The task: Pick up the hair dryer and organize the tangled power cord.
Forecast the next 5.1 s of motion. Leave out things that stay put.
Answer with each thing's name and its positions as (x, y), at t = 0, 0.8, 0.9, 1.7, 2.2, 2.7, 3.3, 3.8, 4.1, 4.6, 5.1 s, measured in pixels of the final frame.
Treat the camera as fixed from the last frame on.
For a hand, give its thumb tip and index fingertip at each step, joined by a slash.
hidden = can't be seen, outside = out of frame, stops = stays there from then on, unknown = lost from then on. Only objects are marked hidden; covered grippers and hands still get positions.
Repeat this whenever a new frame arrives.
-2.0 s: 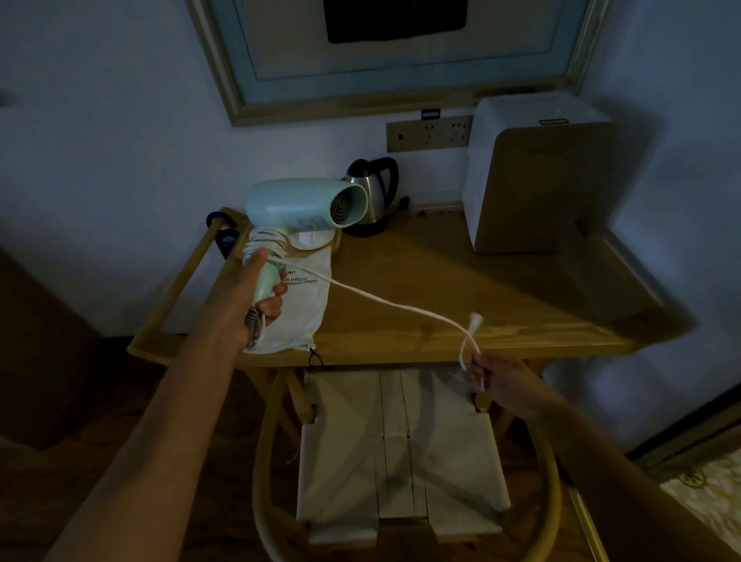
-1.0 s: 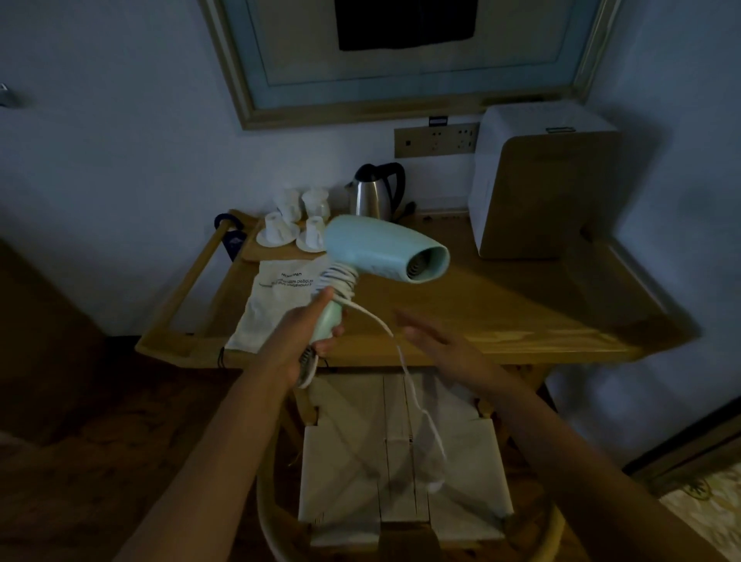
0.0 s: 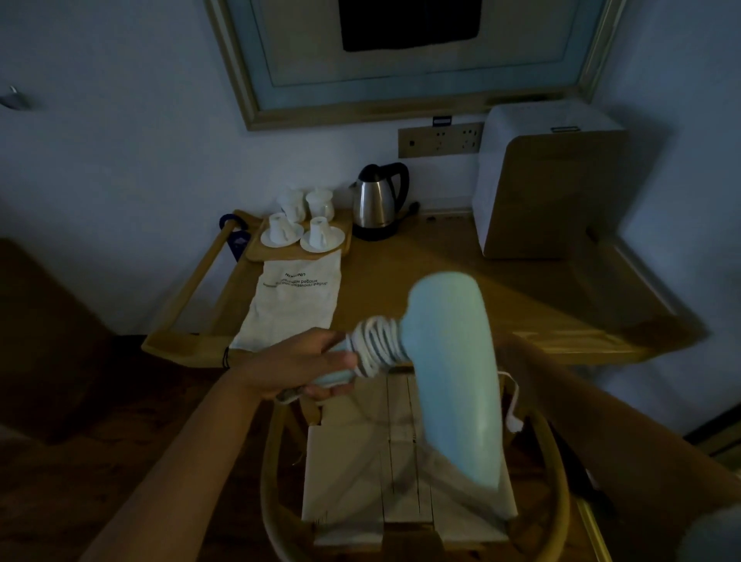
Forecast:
mint hair dryer with white cord: (434, 345) (384, 331) (371, 325) (339, 290) (348, 283) (378, 295) (432, 447) (376, 315) (364, 308) (343, 283) (426, 354)
left hand: (364, 351)/(369, 363) (358, 357)/(342, 364) (343, 351)/(339, 362) (312, 322)/(324, 346) (313, 317)/(334, 344) (318, 334)/(328, 345) (393, 446)/(387, 413) (356, 348)/(356, 359) (352, 342)/(351, 358) (319, 318)/(339, 346) (356, 383)/(364, 362)
right hand: (427, 345)/(425, 347) (395, 340)/(385, 351) (401, 357)/(399, 377) (419, 377)/(406, 386) (427, 386)/(417, 389) (444, 382)/(438, 389) (408, 301)/(409, 301) (422, 355)/(417, 364) (418, 375)/(409, 380) (437, 413)/(430, 423) (452, 330)/(456, 342)

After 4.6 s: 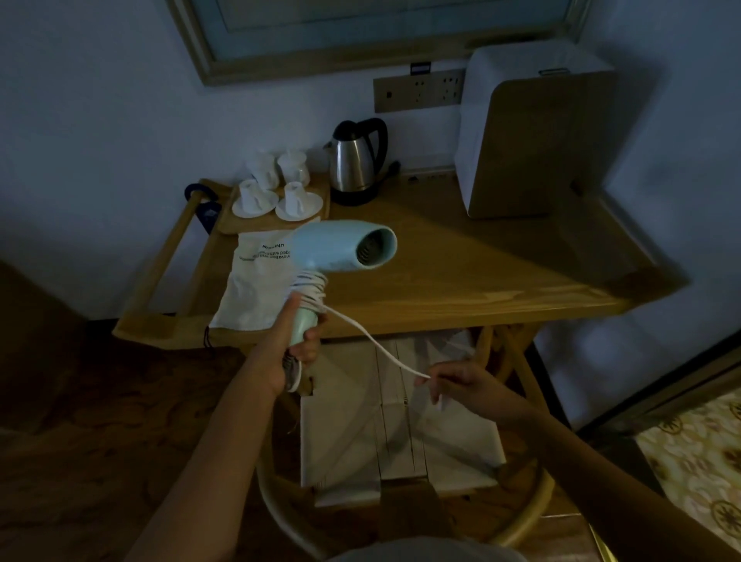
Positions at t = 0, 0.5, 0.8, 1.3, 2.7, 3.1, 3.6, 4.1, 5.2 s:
mint hair dryer with white cord: (324, 253) (417, 322) (466, 388) (377, 276) (345, 296) (334, 297) (334, 295) (350, 301) (333, 297)
left hand: (301, 291)/(324, 320) (345, 360)/(352, 335) (416, 404)/(405, 378) (357, 329)/(359, 337) (375, 354)/(366, 324) (367, 351)/(356, 330) (367, 346)/(351, 327) (371, 353)/(358, 332) (359, 347)/(366, 329)
right hand: (430, 380)/(424, 391) (441, 295)/(447, 307) (420, 265)/(422, 267) (381, 325)/(387, 332) (375, 347)/(362, 324) (412, 363)/(414, 358) (397, 369)/(391, 370) (396, 371)/(402, 375) (416, 402)/(392, 380)

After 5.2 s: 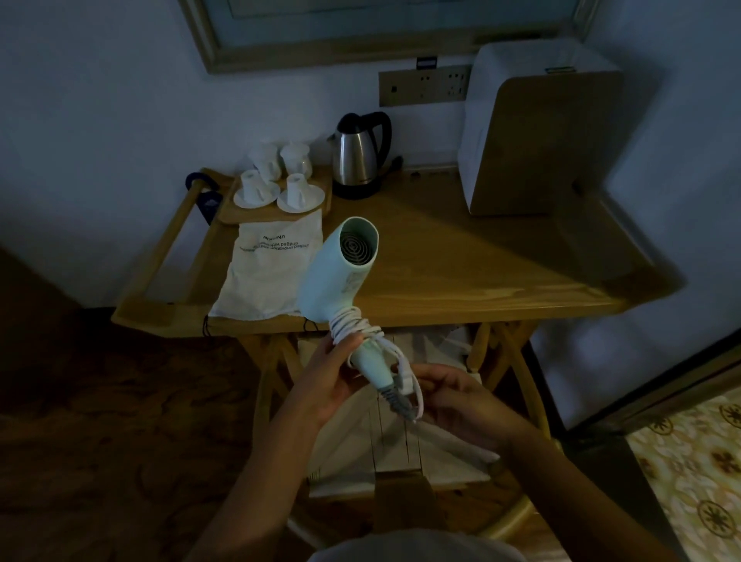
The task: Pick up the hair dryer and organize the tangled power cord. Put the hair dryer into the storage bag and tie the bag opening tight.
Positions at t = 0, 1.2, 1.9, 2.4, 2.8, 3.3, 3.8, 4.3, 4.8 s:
mint hair dryer with white cord: (336, 286) (347, 292) (368, 306) (376, 293) (363, 284) (384, 284) (458, 286) (444, 294) (385, 337)
white cloth drawstring bag: (267, 267) (267, 267) (267, 267) (267, 267) (275, 262) (284, 270) (388, 262) (397, 261) (400, 263)
left hand: (361, 337)/(367, 320) (377, 352)/(373, 329) (393, 353)/(388, 336) (342, 348)/(351, 350) (280, 298)/(275, 283) (313, 315)/(305, 294) (425, 308)/(411, 284) (371, 317)/(364, 295) (368, 294)/(368, 293)
right hand: (416, 392)/(392, 370) (420, 352)/(425, 302) (392, 395)/(387, 340) (401, 367)/(393, 327) (376, 348)/(374, 313) (384, 333)/(390, 302) (453, 337)/(464, 304) (450, 346)/(455, 313) (419, 371)/(408, 340)

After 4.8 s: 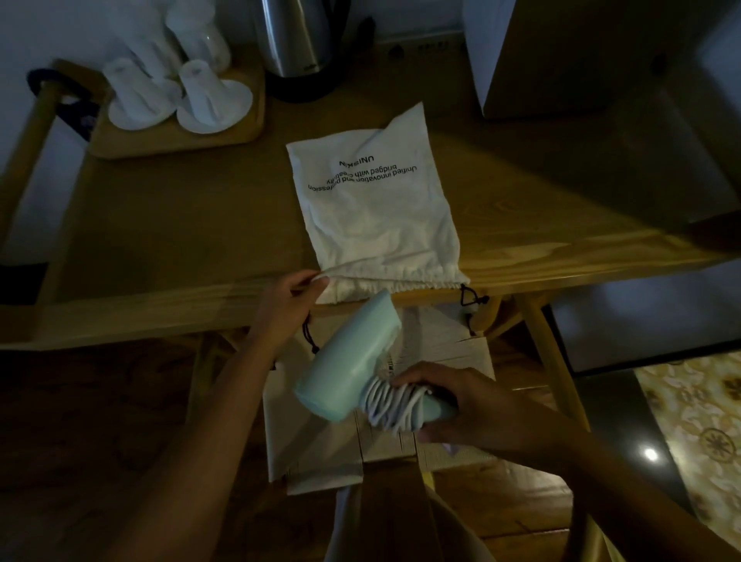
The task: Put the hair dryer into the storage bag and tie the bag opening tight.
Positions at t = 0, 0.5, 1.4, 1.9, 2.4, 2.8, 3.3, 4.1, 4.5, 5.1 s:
mint hair dryer with white cord: (351, 369) (388, 260) (380, 299) (351, 316) (358, 309) hidden hidden hidden hidden hidden
white cloth drawstring bag: (376, 211) (371, 196) (368, 209) (351, 211) (361, 206) (386, 209) (397, 208) (390, 207) (393, 210) (393, 218)
left hand: (326, 275)/(326, 272) (323, 268)/(328, 254) (327, 288)/(330, 275) (349, 341)/(330, 266) (359, 318)/(346, 277) (373, 282)/(354, 266) (364, 296)/(334, 271) (335, 269)/(337, 269) (354, 278)/(342, 267) (343, 296)/(350, 277)
right hand: (410, 430)/(389, 376) (398, 316)/(404, 270) (383, 358)/(388, 307) (367, 316)/(366, 295) (433, 276)/(428, 269) (431, 295)/(434, 296) (467, 282)/(470, 281) (433, 288)/(458, 235) (393, 290)/(408, 270) (412, 264)/(407, 250)

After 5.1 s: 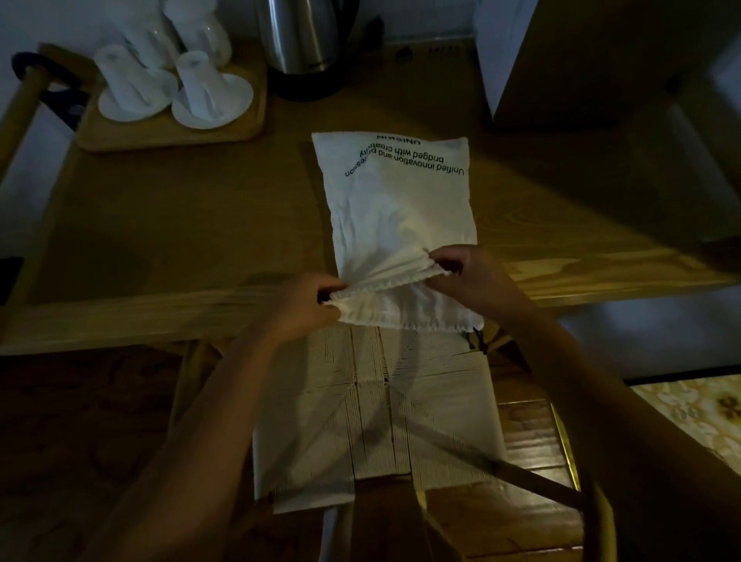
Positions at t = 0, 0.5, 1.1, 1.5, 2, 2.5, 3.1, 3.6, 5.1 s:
left hand: (343, 308)/(351, 287) (338, 307)/(342, 299) (292, 335)/(303, 352) (306, 342)/(320, 338) (344, 312)/(343, 330) (330, 347)/(306, 365) (309, 292)/(317, 294) (326, 198)/(343, 195) (332, 232)/(315, 208)
right hand: (419, 277)/(413, 261) (447, 317)/(477, 276) (520, 335)/(512, 340) (479, 361)/(479, 340) (457, 326)/(459, 340) (496, 332)/(523, 347) (518, 289)/(513, 293) (472, 193)/(451, 188) (374, 225)/(380, 169)

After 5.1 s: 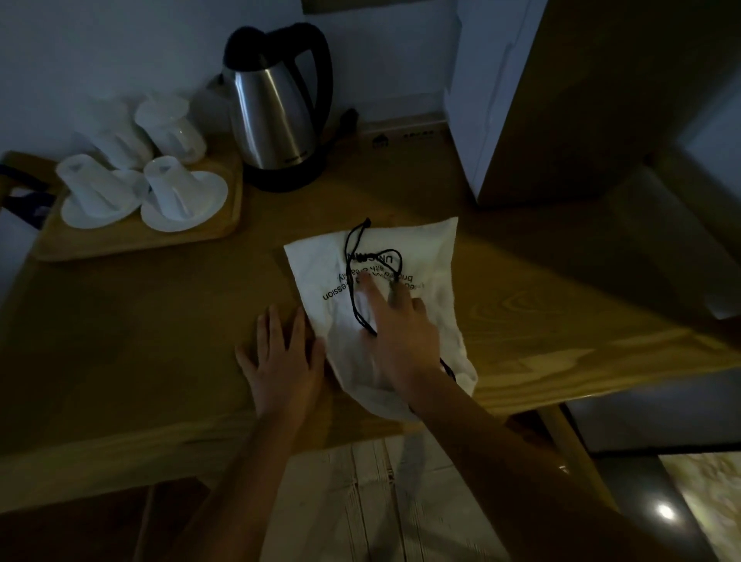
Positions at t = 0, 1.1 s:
white cloth drawstring bag: (380, 311) (626, 291)
left hand: (318, 337)/(298, 309) (402, 338)/(375, 304)
right hand: (364, 328)/(366, 270) (629, 304)/(647, 246)

